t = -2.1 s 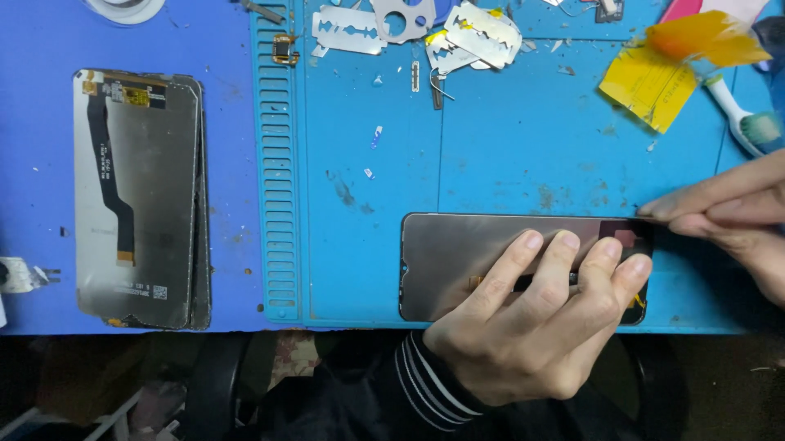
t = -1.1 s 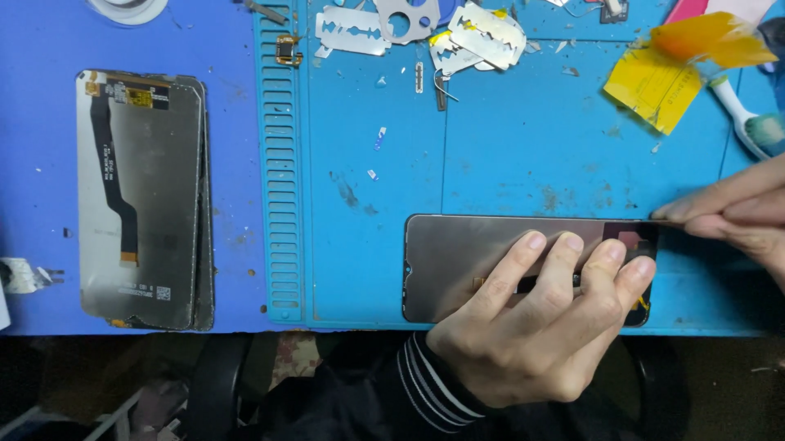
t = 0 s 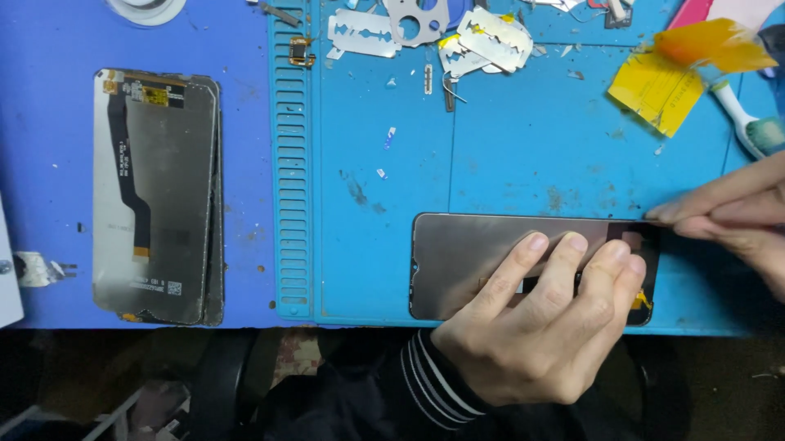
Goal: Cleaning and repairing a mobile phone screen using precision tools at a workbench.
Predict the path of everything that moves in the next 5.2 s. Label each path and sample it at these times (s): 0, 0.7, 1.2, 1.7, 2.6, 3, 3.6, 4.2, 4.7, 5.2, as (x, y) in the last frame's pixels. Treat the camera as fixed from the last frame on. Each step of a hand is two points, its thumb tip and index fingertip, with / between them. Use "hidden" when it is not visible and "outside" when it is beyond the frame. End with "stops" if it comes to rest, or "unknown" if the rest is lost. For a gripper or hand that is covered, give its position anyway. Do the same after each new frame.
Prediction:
slim metal scraping tool: (650, 222) (768, 214) (767, 214) (753, 215) (759, 216) (751, 210) (727, 207) (740, 205) (752, 204) (762, 198)
left hand: (643, 277)/(635, 256) (642, 275)/(638, 253) (642, 280)/(637, 253) (639, 277)/(636, 254) (647, 285)/(643, 256) (644, 284)/(639, 257) (638, 285)/(634, 251) (644, 282)/(638, 261) (647, 294)/(643, 254) (654, 293)/(654, 263)
right hand: (681, 227)/(663, 219) (694, 222)/(649, 212) (697, 218)/(649, 213) (692, 215)/(636, 215) (648, 231)/(630, 225) (650, 221)/(638, 215) (641, 223)/(616, 216) (672, 265)/(641, 218) (642, 220)/(623, 214) (667, 217)/(647, 216)

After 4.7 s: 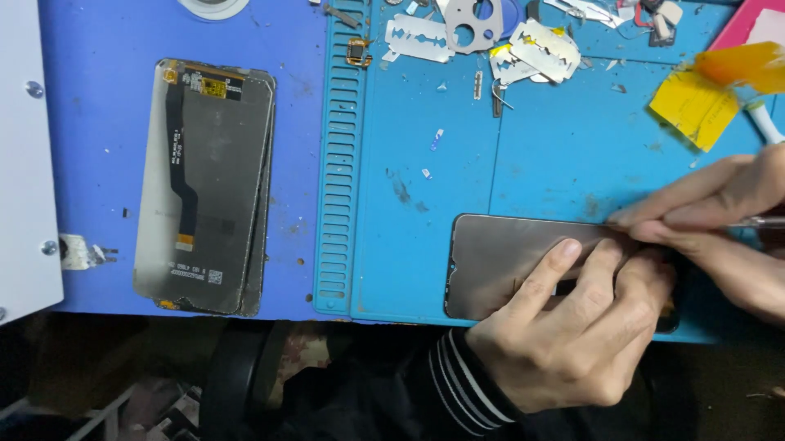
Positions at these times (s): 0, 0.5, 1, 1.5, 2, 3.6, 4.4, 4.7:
slim metal scraping tool: (754, 223) (766, 217) outside outside outside (748, 255) (744, 239) (749, 236)
left hand: (668, 295)/(663, 259) (675, 295)/(673, 268) (685, 290)/(695, 268) (678, 292)/(707, 264) (706, 313)/(706, 290) (588, 316)/(605, 283) (589, 302)/(599, 274) (587, 299)/(595, 275)
right hand: (649, 234)/(630, 229) (676, 231)/(656, 230) (681, 219)/(695, 226) (697, 226)/(701, 232) (684, 239)/(694, 245) (626, 255)/(646, 253) (643, 241)/(660, 246) (646, 239)/(628, 238)

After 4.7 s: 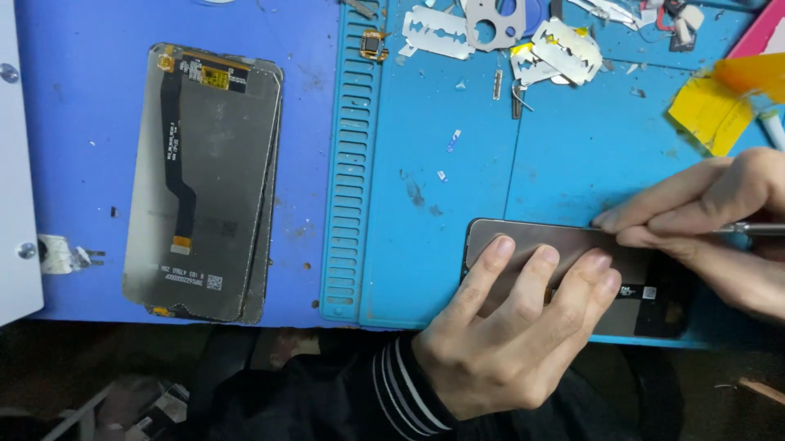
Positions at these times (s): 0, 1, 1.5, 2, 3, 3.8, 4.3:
slim metal scraping tool: (746, 228) (747, 244) (751, 217) (760, 224) (721, 227) (734, 211) (754, 226)
right hand: (644, 230)/(625, 229) (642, 234)/(646, 249) (642, 229)/(656, 226) (632, 235)/(612, 222) (615, 233)/(630, 234) (625, 222)/(642, 225) (651, 230)/(628, 225)

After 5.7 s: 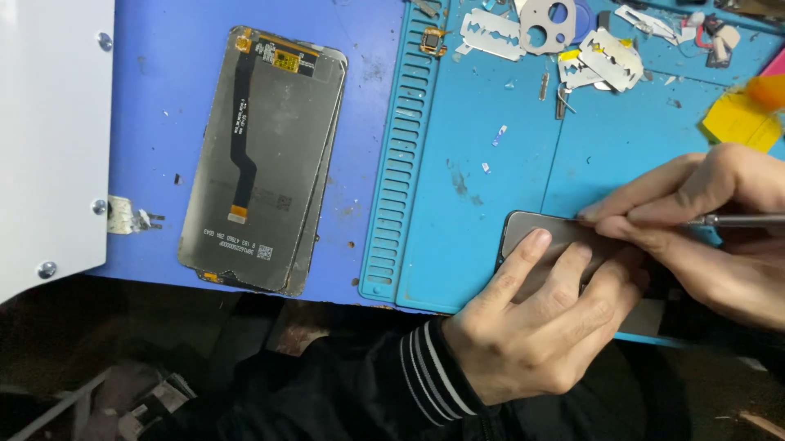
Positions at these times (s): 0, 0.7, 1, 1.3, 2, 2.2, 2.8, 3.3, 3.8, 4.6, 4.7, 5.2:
slim metal scraping tool: (736, 220) (760, 214) (753, 213) (747, 206) (750, 211) (727, 213) (731, 211) (702, 200) (707, 203) (703, 211) (692, 213) (688, 214)
left hand: (626, 301)/(639, 263) (627, 298)/(636, 262) (626, 303)/(636, 265) (626, 305)/(638, 264) (627, 298)/(638, 260) (621, 304)/(635, 257) (620, 302)/(633, 266) (614, 311)/(631, 269) (613, 308)/(624, 270) (608, 306)/(613, 281) (604, 303)/(606, 285) (604, 307)/(606, 284)
right hand: (625, 224)/(649, 229) (636, 220)/(645, 227) (642, 220)/(640, 220) (646, 225)/(639, 220) (636, 224)/(652, 223) (609, 222)/(655, 222) (613, 216)/(626, 218) (596, 210)/(632, 215) (590, 212)/(634, 218) (591, 216)/(623, 219) (577, 212)/(604, 221) (581, 228)/(597, 228)

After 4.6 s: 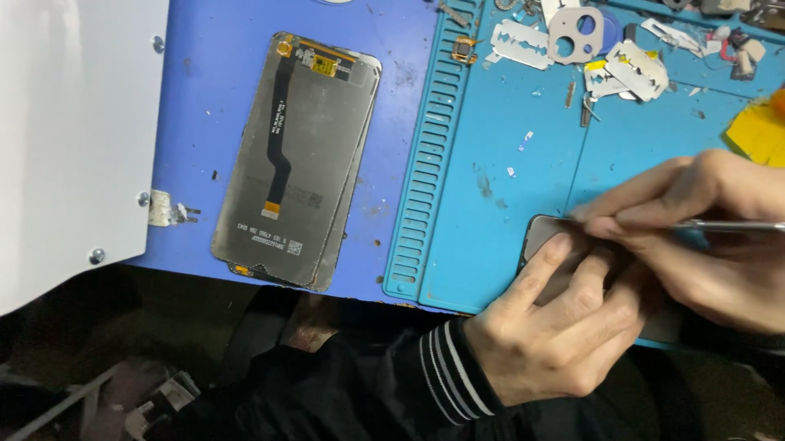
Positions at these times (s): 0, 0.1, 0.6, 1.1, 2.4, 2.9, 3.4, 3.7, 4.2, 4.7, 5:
slim metal scraping tool: (724, 225) (713, 227) (709, 228) (705, 220) (694, 225) (692, 224) (695, 218) (713, 212) (706, 211) (698, 212) (698, 200)
left hand: (629, 313)/(633, 291) (625, 311)/(625, 295) (624, 315)/(625, 294) (618, 309)/(627, 287) (615, 308)/(621, 288) (617, 308)/(634, 285) (615, 307)/(631, 279) (619, 308)/(636, 274) (615, 307)/(632, 278) stops
right hand: (613, 228)/(644, 231) (599, 223)/(626, 233) (603, 238)/(619, 238) (600, 224)/(635, 234) (584, 217)/(617, 226) (581, 222)/(608, 223) (577, 212)/(621, 222) (600, 222)/(589, 219) (579, 203)/(575, 216) (573, 202)/(613, 222) (592, 205)/(591, 213)

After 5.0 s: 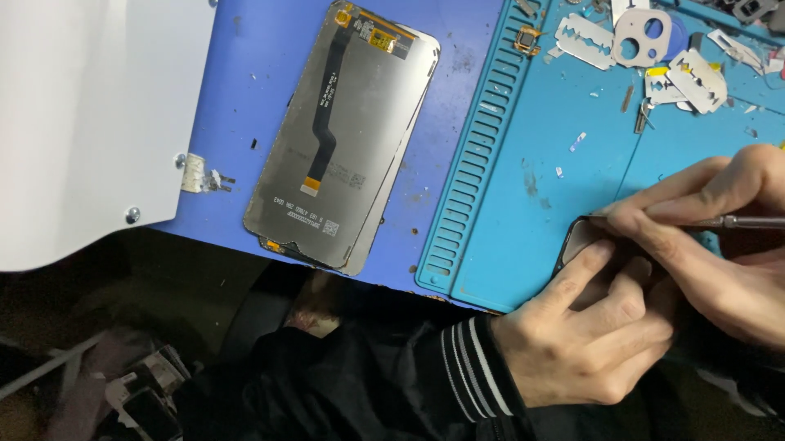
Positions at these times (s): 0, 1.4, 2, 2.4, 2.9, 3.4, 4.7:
slim metal scraping tool: (746, 222) (743, 225) (746, 237) (751, 240) (781, 262) outside outside
left hand: (655, 321)/(670, 298) (654, 322)/(661, 307) (663, 333)/(670, 309) (666, 336)/(690, 296) (680, 340)/(687, 302) (682, 338)/(705, 301) (682, 338)/(705, 312)
right hand: (631, 217)/(628, 225) (620, 212)/(662, 228) (622, 228)/(679, 235) (629, 222)/(659, 234) (656, 235)/(666, 255) (672, 252)/(722, 270) (733, 267)/(763, 291)

